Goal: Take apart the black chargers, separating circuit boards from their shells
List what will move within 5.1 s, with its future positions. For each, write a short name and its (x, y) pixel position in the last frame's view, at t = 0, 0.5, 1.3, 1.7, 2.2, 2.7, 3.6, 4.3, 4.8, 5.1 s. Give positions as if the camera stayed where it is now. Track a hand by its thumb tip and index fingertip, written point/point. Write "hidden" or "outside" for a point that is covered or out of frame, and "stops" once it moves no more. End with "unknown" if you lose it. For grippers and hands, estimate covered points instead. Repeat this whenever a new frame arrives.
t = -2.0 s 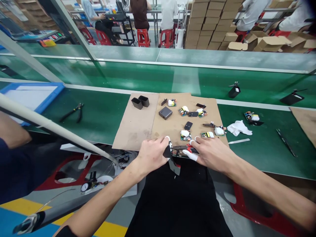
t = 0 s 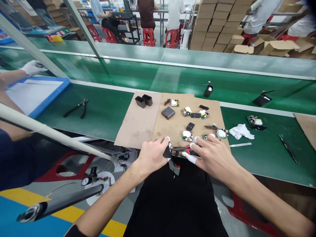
black charger shell: (167, 151) (162, 152) (162, 168) (164, 169) (167, 169) (170, 158) (175, 144) (173, 144) stops
circuit board with black plug cap: (171, 149) (165, 150) (170, 168) (174, 169) (176, 166) (177, 155) (181, 141) (178, 141) stops
red and black needle-nose pliers: (188, 149) (205, 146) (208, 167) (202, 173) (198, 171) (193, 160) (193, 146) (190, 145) (190, 148) (189, 148)
left hand: (166, 151)/(167, 146) (167, 159)/(159, 144) (171, 180)/(170, 162) (168, 179)/(174, 163) (168, 175)/(175, 165) (170, 163)/(173, 158) (180, 149)/(176, 141) (177, 149)/(173, 141) (178, 152)/(172, 143) (178, 152)/(173, 143)
right hand: (194, 151)/(195, 154) (207, 149)/(215, 153) (212, 176)/(219, 177) (206, 183)/(217, 182) (202, 181)/(209, 178) (194, 164)/(203, 162) (192, 147)/(199, 150) (189, 147)/(194, 148) (189, 149)/(191, 151) (189, 149)/(192, 151)

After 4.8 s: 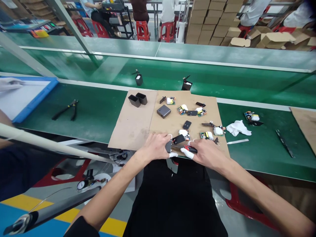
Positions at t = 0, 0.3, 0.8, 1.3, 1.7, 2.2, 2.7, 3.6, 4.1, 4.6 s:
black charger shell: (168, 146) (168, 147) (168, 147) (169, 147) (169, 148) (168, 147) (165, 150) (154, 185) (161, 161) (151, 161)
circuit board with black plug cap: (174, 143) (174, 143) (174, 144) (175, 144) (175, 144) (173, 143) (170, 145) (151, 183) (161, 160) (158, 162)
red and black needle-nose pliers: (186, 147) (186, 148) (186, 148) (186, 148) (186, 148) (185, 147) (185, 152) (179, 149) (173, 143) (164, 140)
left hand: (174, 152)/(169, 143) (174, 152)/(169, 143) (175, 153)/(169, 144) (173, 153)/(169, 144) (173, 155)/(169, 144) (176, 154)/(168, 143) (173, 153)/(164, 144) (165, 212)/(169, 175) (170, 169)/(161, 154) (156, 161)/(159, 152)
right hand: (185, 149)/(188, 151) (186, 149)/(188, 150) (187, 149)/(189, 150) (187, 150)/(190, 151) (187, 150)/(190, 151) (185, 148)/(193, 146) (185, 152)/(193, 156) (180, 153)/(183, 156) (177, 151)/(175, 150) (176, 173)/(174, 168)

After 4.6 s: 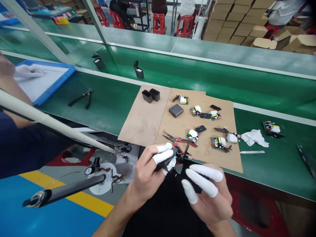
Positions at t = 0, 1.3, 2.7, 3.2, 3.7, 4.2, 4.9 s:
black charger shell: (164, 160) (172, 169) (158, 149) (142, 141) (146, 142) (151, 150) (167, 156)
circuit board with black plug cap: (172, 163) (180, 167) (159, 140) (143, 134) (149, 137) (154, 149) (172, 155)
red and black needle-nose pliers: (176, 140) (176, 140) (176, 140) (175, 140) (174, 144) (176, 144) (198, 158)
left hand: (168, 161)/(174, 153) (176, 168)/(178, 160) (162, 147)/(161, 144) (153, 142)/(145, 135) (155, 145)/(151, 135) (157, 156)/(154, 147) (169, 157)/(169, 152)
right hand: (188, 176)/(191, 172) (180, 175)/(186, 166) (188, 152)/(190, 147) (178, 152)/(179, 151) (179, 153)/(182, 155) (181, 152)/(180, 150) (210, 173)/(202, 168)

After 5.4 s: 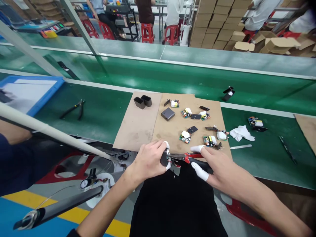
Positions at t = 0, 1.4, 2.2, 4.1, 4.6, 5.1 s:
black charger shell: (164, 158) (170, 153) (147, 135) (153, 136) stops
circuit board with black plug cap: (169, 157) (175, 152) (189, 139) hidden (158, 124) (153, 124)
red and black needle-nose pliers: (187, 157) (192, 154) (211, 144) hidden (175, 129) (171, 121)
left hand: (164, 158)/(165, 154) (168, 157)/(170, 150) (153, 145)/(148, 141) (28, 133)/(45, 144) (46, 132)/(42, 133) unknown
right hand: (195, 165)/(192, 159) (192, 156)/(198, 155) (219, 148)/(219, 149) unknown

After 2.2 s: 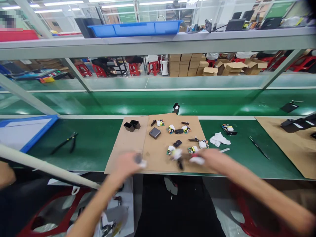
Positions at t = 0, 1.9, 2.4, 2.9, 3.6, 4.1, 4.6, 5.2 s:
circuit board with black plug cap: (176, 155) hidden (148, 146) (143, 147) (139, 145) (108, 160) (136, 173) (173, 164)
red and black needle-nose pliers: (193, 156) hidden (163, 148) (158, 142) (165, 152) (144, 146) (141, 147) (141, 147)
left hand: (144, 168)/(139, 164) (37, 173)/(45, 183) (49, 170)/(44, 173) unknown

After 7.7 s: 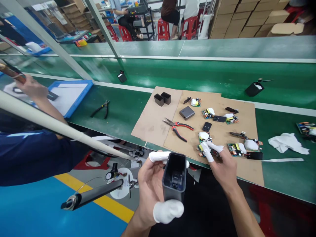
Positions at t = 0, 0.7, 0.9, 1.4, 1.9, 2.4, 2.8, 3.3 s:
black charger shell: (175, 176) (169, 189) (165, 171) (147, 111) (145, 113) (147, 108) stops
circuit board with black plug cap: (204, 149) (204, 150) (204, 149) (202, 149) (204, 149) (207, 144) (219, 129) (219, 129)
left hand: (177, 206)/(168, 156) (141, 216)/(178, 169) (150, 182)/(179, 164) (152, 110)/(148, 105) (150, 112)/(144, 111) (156, 112)/(146, 107) (190, 139)/(189, 127) (182, 125)/(179, 124)
right hand: (207, 151)/(207, 143) (207, 152)/(207, 143) (207, 152)/(208, 144) (206, 152)/(206, 145) (203, 153)/(206, 145) (205, 148)/(207, 139) (219, 131)/(217, 126) (215, 136)/(215, 130)

